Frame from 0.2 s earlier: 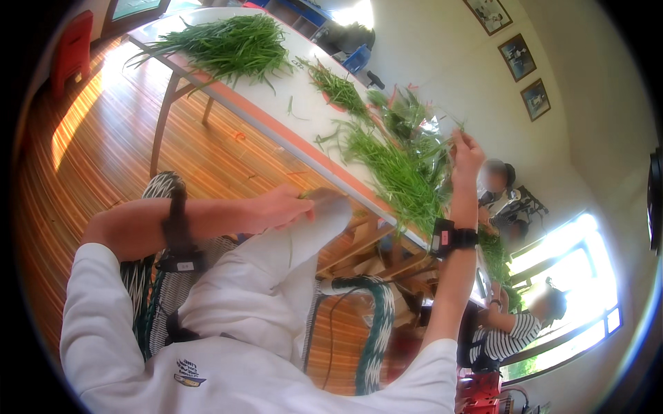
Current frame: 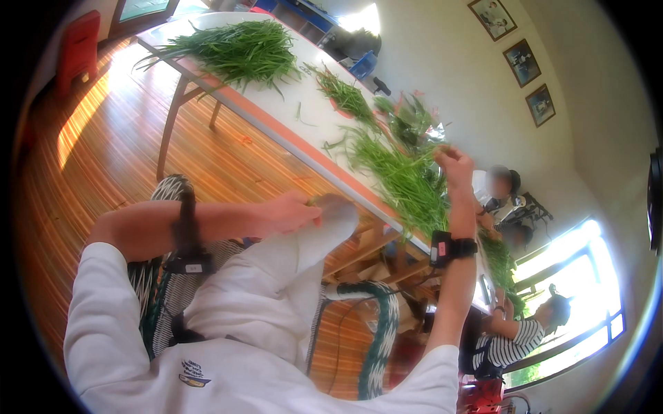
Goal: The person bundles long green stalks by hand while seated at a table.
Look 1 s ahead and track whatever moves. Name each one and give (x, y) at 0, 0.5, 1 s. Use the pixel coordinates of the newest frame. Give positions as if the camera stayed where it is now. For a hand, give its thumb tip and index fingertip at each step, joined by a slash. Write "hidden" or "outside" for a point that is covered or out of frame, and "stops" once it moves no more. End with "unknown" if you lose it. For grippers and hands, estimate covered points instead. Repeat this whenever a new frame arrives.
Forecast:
small bunch of green stalks: (435, 152) (442, 152) (424, 188)
thin green stalk: (306, 210) (305, 209) (308, 196)
right hand: (438, 150)/(439, 145) (439, 149)/(440, 142) (431, 178)/(428, 179)

